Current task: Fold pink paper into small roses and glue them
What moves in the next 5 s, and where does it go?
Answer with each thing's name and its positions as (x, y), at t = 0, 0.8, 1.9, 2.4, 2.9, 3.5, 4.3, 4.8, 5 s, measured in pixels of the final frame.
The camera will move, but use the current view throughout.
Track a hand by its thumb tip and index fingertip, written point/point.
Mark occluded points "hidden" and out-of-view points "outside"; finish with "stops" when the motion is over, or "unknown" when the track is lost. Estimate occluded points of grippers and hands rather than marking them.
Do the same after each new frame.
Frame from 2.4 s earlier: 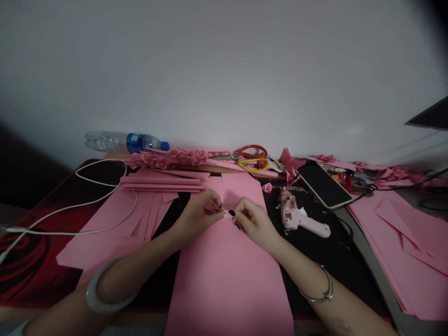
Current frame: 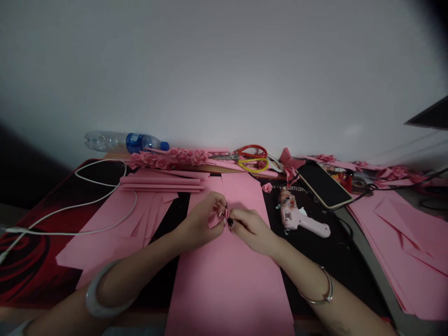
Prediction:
left hand: (221, 220)/(224, 212) (221, 222)/(220, 227) (222, 222)/(220, 228) (218, 222)/(218, 227) (228, 217)/(225, 226) (223, 224)/(220, 230) (221, 222)/(216, 228) (231, 216)/(226, 226) (232, 216)/(227, 225)

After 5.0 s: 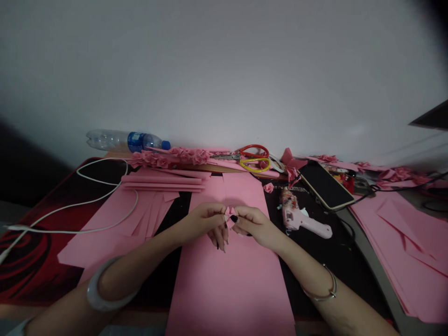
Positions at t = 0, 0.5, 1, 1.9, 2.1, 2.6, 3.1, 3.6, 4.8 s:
left hand: (233, 216)/(228, 225) (231, 216)/(230, 228) (236, 223)/(233, 230) (236, 228)/(234, 230) (237, 228)/(233, 234) (237, 235)/(235, 237) (238, 237)/(236, 242) (236, 234)/(234, 246) (234, 215)/(227, 230)
right hand: (234, 218)/(234, 226) (235, 216)/(238, 226) (233, 216)/(235, 226) (229, 218)/(234, 227) (229, 222)/(234, 230) (230, 227)/(234, 233) (224, 233)/(231, 240) (224, 238)/(228, 246) (231, 218)/(227, 232)

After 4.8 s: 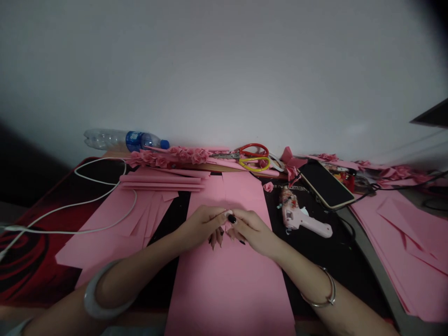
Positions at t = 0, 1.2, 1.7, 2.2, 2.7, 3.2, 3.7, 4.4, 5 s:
small pink paper rose: (227, 223) (229, 216) (228, 215) (228, 215) (230, 217) (228, 216) (230, 215) (230, 216) (228, 209)
right hand: (230, 217)/(226, 231) (232, 209)/(236, 224) (235, 211)/(224, 202) (235, 211)/(232, 220) (233, 211)/(237, 225) (236, 213)/(241, 225) (238, 211)/(243, 223) (235, 216)/(239, 229) (235, 210)/(235, 221)

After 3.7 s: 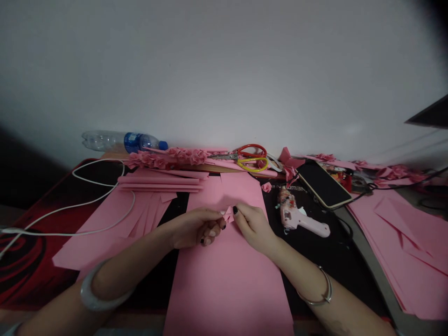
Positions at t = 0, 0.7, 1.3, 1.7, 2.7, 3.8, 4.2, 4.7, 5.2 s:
small pink paper rose: (228, 216) (228, 216) (226, 210) (226, 210) (227, 207) (226, 211) (225, 212) (227, 209) (228, 206)
left hand: (226, 213)/(223, 225) (232, 211)/(224, 225) (227, 209)/(221, 222) (218, 210)/(217, 222) (228, 207)/(225, 203) (224, 211)/(230, 210) (225, 214)/(228, 216) (229, 210)/(228, 207) (230, 212)/(231, 207)
right hand: (236, 212)/(242, 223) (234, 217)/(238, 229) (233, 211)/(233, 221) (232, 207)/(235, 222) (231, 209)/(236, 217) (233, 212)/(236, 220) (231, 212)/(237, 217) (234, 216)/(229, 211) (235, 217)/(231, 212)

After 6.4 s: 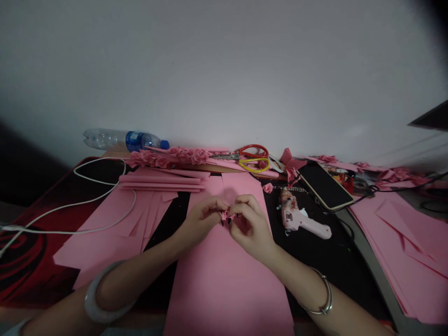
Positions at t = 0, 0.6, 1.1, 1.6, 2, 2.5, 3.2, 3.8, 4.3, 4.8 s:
left hand: (226, 215)/(230, 216) (228, 205)/(234, 200) (230, 206)/(235, 201) (232, 208)/(234, 209) (230, 205)/(227, 218) (233, 212)/(232, 212) (234, 217)/(231, 211) (234, 216)/(230, 210) (235, 219)/(225, 212) (235, 221)/(228, 211)
right hand: (236, 222)/(228, 219) (236, 211)/(233, 208) (237, 215)/(234, 209) (237, 219)/(230, 215) (236, 221)/(230, 218) (235, 219)/(230, 213) (238, 209)/(237, 212) (237, 205)/(238, 213) (232, 207)/(236, 212) (235, 206)/(240, 214)

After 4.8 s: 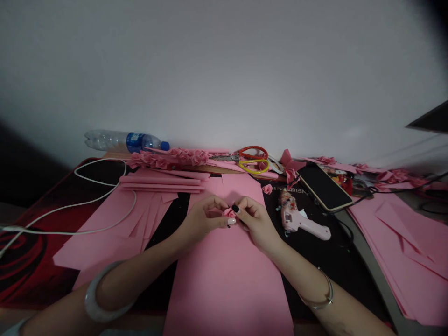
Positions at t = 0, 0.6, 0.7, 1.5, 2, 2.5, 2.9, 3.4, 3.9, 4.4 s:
left hand: (235, 222)/(228, 212) (235, 222)/(228, 214) (235, 223)/(228, 215) (232, 215)/(225, 211) (231, 217)/(225, 213) (230, 222)/(227, 218) (231, 222)/(228, 218) (232, 213)/(228, 204) (232, 223)/(228, 217) (234, 225)/(230, 219)
right hand: (234, 207)/(240, 215) (236, 209)/(242, 216) (235, 210)/(242, 217) (240, 207)/(235, 206) (236, 213)/(225, 208) (234, 215)/(228, 219) (234, 215)/(231, 223) (243, 205)/(232, 203) (234, 209)/(239, 216) (236, 211)/(237, 216)

